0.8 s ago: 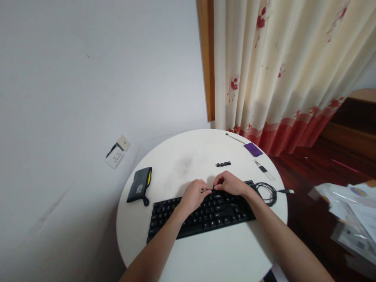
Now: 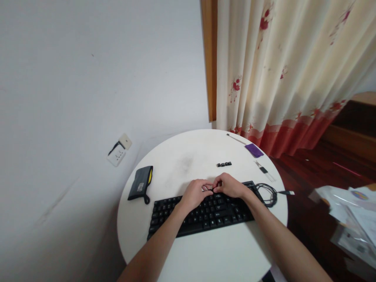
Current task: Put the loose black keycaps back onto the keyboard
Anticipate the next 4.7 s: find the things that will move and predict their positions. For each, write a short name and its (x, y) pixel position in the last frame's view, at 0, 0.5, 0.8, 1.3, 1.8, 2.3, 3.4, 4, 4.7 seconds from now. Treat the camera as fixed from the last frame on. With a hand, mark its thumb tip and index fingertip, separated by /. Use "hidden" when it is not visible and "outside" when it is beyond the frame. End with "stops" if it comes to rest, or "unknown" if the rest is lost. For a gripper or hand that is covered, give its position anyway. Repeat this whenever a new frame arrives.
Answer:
black keycap: (219, 165) (219, 165) (219, 165) (219, 165) (219, 165) (219, 165) (219, 165) (216, 174) (214, 186)
black keycap: (223, 164) (223, 164) (223, 164) (223, 164) (223, 164) (223, 164) (223, 164) (220, 173) (224, 184)
left hand: (214, 194)/(215, 188) (212, 192)/(213, 191) (211, 191)/(212, 191) (212, 191)/(212, 192) (212, 191)/(212, 191) (212, 188)/(212, 191) (222, 169)/(220, 161) (221, 177)/(222, 174) (223, 192)/(221, 188)
right hand: (215, 191)/(214, 190) (215, 191)/(215, 191) (216, 193)/(215, 190) (214, 189)/(215, 191) (215, 190)/(216, 191) (215, 188)/(216, 190) (247, 152)/(242, 157) (221, 175)/(221, 174) (223, 183)/(223, 184)

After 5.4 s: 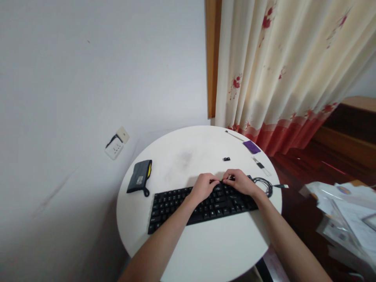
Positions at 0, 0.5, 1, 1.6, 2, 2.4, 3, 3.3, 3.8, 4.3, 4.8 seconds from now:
left hand: (219, 182)/(222, 182) (220, 184)/(223, 183) (220, 182)/(221, 182) (219, 183)/(220, 180) (220, 175)/(220, 177) (226, 161)/(224, 156) (231, 176)/(230, 176) (228, 178)/(229, 179) (231, 183)/(231, 185) (230, 190)/(233, 185) (226, 186)/(230, 179)
right hand: (224, 181)/(224, 182) (225, 182)/(225, 183) (222, 181)/(223, 181) (223, 182)/(223, 182) (225, 174)/(226, 176) (231, 161)/(230, 155) (230, 173)/(231, 175) (232, 178)/(232, 180) (232, 181)/(233, 181) (230, 191)/(230, 184) (234, 185)/(230, 180)

